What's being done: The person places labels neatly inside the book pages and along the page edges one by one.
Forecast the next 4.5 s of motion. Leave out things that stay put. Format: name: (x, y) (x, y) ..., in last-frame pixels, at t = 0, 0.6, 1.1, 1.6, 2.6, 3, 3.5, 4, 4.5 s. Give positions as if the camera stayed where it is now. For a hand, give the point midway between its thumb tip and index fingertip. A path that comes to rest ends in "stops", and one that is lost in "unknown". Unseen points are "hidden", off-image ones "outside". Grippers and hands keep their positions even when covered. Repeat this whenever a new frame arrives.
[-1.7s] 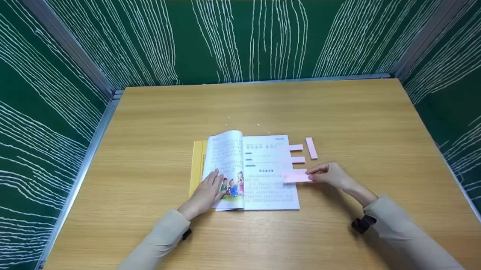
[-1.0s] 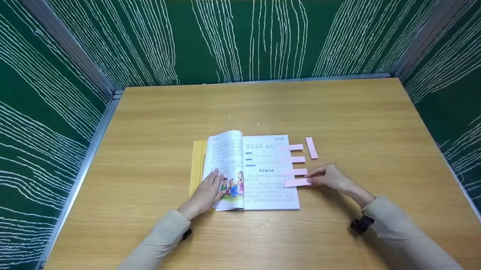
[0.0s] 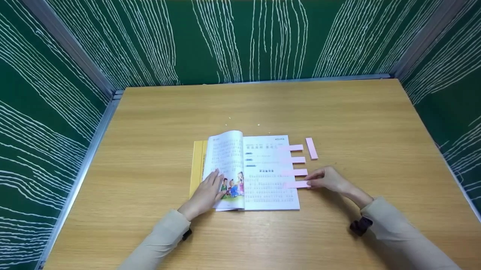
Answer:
right hand: (316, 181) (319, 175) (309, 181) (303, 193) (296, 195) (295, 195) (297, 191) (300, 171) (302, 145)

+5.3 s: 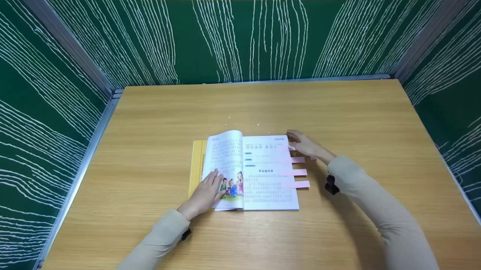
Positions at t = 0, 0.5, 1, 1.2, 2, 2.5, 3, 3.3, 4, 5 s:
right hand: (297, 135) (298, 134) (301, 131) (303, 132) (304, 138) (296, 149) (284, 159) (277, 160) (257, 173) (250, 179)

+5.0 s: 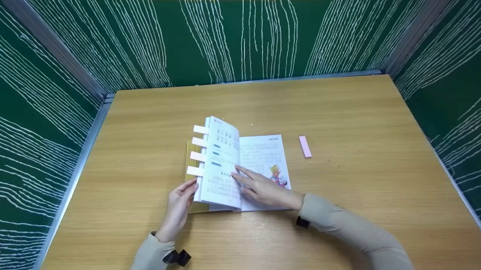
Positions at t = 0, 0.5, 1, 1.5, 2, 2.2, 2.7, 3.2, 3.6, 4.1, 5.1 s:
left hand: (208, 179) (193, 180) (214, 178) (229, 183) (235, 185) (237, 185) (235, 186) (233, 187) unknown
right hand: (246, 180) (242, 182) (244, 182) (245, 183) (245, 184) (248, 184) (270, 171) (299, 151) (312, 147) (316, 148) (317, 150)

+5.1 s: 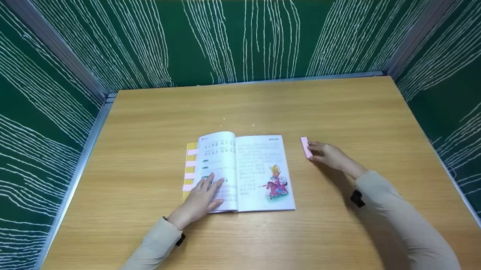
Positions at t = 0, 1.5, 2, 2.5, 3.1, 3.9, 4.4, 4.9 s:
pink sticky label: (307, 148) (308, 145) (310, 142) (311, 141) (312, 139) (314, 137) (311, 136) (309, 136)
right hand: (318, 151) (320, 142) (324, 140) (326, 140) (328, 139) (332, 136) (330, 135) (328, 135)

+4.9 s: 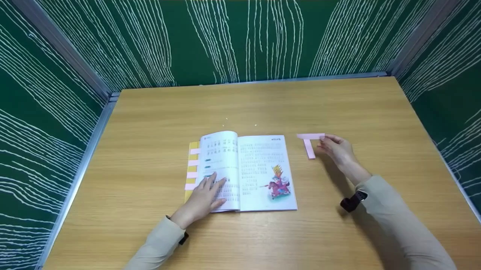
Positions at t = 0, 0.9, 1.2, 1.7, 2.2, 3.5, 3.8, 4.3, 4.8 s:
pink sticky label: (311, 137) (303, 137) (301, 138) (296, 140) (292, 140) (288, 146) stops
right hand: (330, 136) (326, 139) (323, 140) (316, 141) (312, 139) (307, 142) stops

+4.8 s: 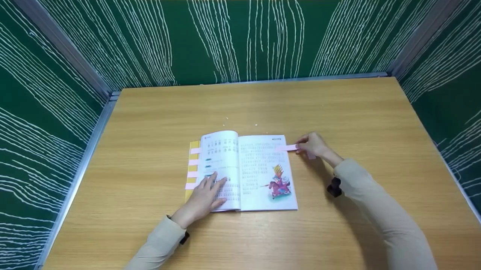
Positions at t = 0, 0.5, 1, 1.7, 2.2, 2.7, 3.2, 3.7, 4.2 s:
right hand: (306, 144) (307, 141) (301, 144) (290, 155) (287, 157) unknown

